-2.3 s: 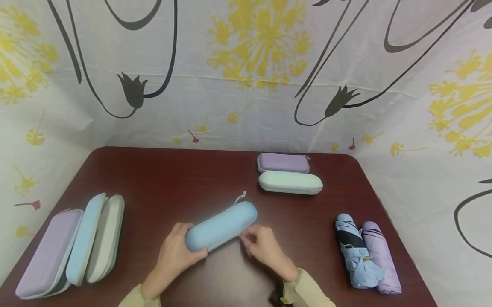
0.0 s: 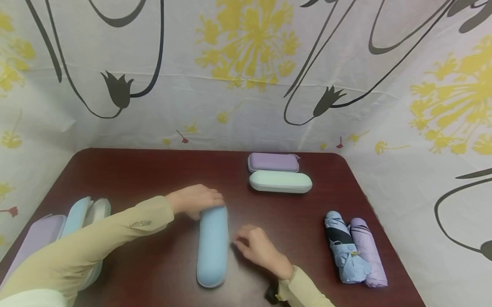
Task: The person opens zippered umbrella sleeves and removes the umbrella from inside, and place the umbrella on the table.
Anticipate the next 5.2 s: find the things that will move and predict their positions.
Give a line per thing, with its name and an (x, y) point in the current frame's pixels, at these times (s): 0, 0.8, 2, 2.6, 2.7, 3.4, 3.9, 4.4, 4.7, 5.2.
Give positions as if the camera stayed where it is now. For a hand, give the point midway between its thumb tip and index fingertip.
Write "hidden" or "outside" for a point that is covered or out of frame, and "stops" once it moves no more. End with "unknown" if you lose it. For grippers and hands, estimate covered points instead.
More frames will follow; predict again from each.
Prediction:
light blue zippered umbrella case: (213, 246) (218, 246) (224, 232) (224, 231) stops
left hand: (216, 210) (212, 217) (204, 225) (203, 225) (203, 226) (207, 228) stops
right hand: (238, 242) (242, 240) (270, 248) (270, 248) (269, 247) (272, 241) (278, 237) (269, 235) (271, 238) (272, 240)

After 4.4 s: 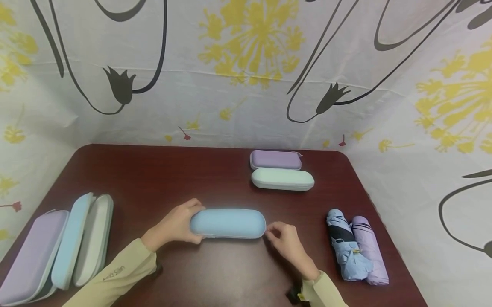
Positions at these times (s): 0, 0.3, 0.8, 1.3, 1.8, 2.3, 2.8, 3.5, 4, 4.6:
right hand: (271, 233) (273, 235) (273, 238) (270, 238) (268, 237) (270, 234) (267, 236) (246, 243) (230, 246) (253, 215)

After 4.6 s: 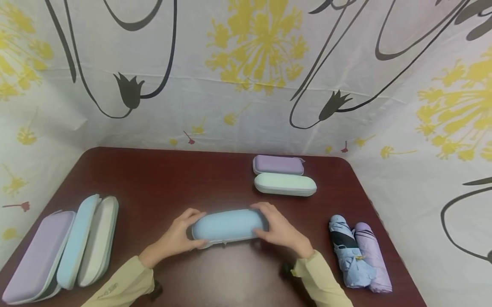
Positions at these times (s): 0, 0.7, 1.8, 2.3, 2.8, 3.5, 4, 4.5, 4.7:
light blue zippered umbrella case: (228, 226) (231, 227) (226, 230) (223, 230) (223, 230) (219, 229) stops
plain blue folded umbrella: hidden hidden hidden hidden hidden (231, 232) (233, 233) (237, 231) (243, 230)
left hand: (211, 228) (209, 211) (228, 196) (226, 214) (229, 220) (218, 218) (221, 219) (219, 219) (215, 219)
right hand: (256, 219) (261, 238) (244, 256) (248, 237) (244, 235) (235, 224) (236, 224) (243, 220) (248, 219)

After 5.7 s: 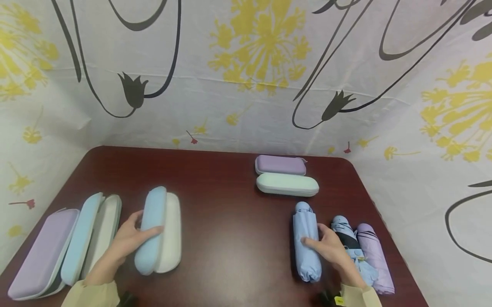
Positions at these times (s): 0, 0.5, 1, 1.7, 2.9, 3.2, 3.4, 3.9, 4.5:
light blue zippered umbrella case: (158, 231) (142, 233) (134, 233) (132, 233) (123, 234) stops
plain blue folded umbrella: (307, 242) (321, 251) (328, 255) stops
left hand: (155, 219) (144, 221) (137, 222) (135, 223) (132, 215) (169, 204) (194, 198) (236, 183) (259, 179)
right hand: (313, 233) (327, 241) (334, 243) (335, 244) (331, 241) (329, 232) (328, 223) (325, 197) (322, 186)

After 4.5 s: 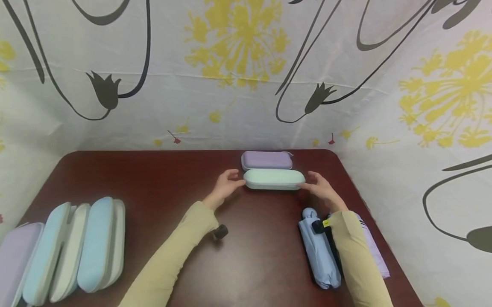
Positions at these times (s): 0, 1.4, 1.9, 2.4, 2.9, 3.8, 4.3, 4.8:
mint green zippered umbrella case: (274, 179) (253, 190) (232, 198) (221, 211) (216, 220) stops
left hand: (246, 176) (229, 186) (208, 197) (195, 211) (193, 220) (198, 222) stops
right hand: (309, 178) (284, 191) (265, 198) (255, 209) (254, 209) stops

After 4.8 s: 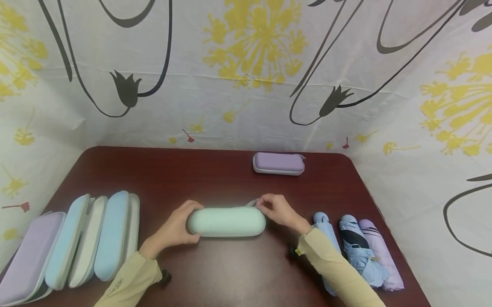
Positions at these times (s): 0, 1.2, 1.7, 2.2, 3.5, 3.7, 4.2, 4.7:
left hand: (206, 223) (203, 223) (203, 227) (203, 228) (224, 241) (226, 243) (227, 246) (214, 202)
right hand: (262, 207) (268, 217) (257, 221) (248, 222) (242, 241) (246, 239) (250, 240) (260, 222)

